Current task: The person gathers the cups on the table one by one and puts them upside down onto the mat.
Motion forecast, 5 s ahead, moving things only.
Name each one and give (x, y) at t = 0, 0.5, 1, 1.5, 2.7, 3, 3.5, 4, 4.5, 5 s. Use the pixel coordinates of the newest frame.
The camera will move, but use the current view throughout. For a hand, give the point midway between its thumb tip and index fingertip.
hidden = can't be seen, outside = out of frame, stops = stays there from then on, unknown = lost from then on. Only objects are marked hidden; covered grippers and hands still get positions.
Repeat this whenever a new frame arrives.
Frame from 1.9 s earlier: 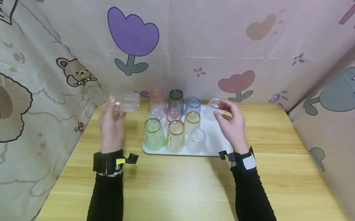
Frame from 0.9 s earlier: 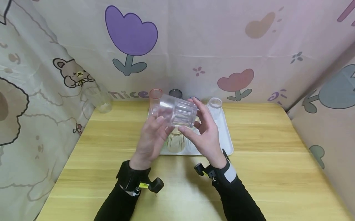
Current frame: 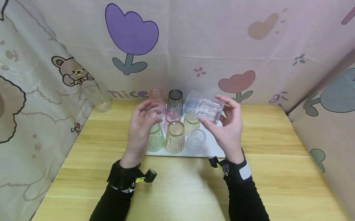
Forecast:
short clear faceted glass: (204, 107) (222, 109) (219, 114) (214, 122) (210, 123) stops
left hand: (156, 108) (129, 105) (134, 119) (144, 125) (130, 114) (108, 104) (92, 95) (93, 93) (92, 94) (97, 92)
right hand: (214, 109) (228, 104) (224, 113) (218, 118) (221, 112) (231, 112) (233, 127) (231, 133) stops

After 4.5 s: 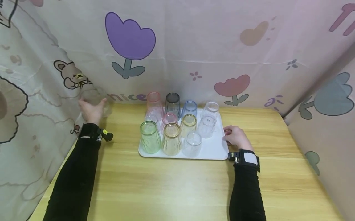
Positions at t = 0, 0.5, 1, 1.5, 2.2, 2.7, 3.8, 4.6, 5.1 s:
tall clear glass: (94, 101) (102, 99) (119, 100) (137, 103) (165, 113) (170, 118) (214, 109) (232, 115) (220, 130)
left hand: (92, 97) (96, 95) (109, 97) (127, 101) (157, 109) (164, 109) (138, 105) (138, 123) (143, 126)
right hand: (227, 135) (227, 135) (227, 135) (224, 112) (186, 120) (182, 124) (228, 108) (242, 107) (225, 121)

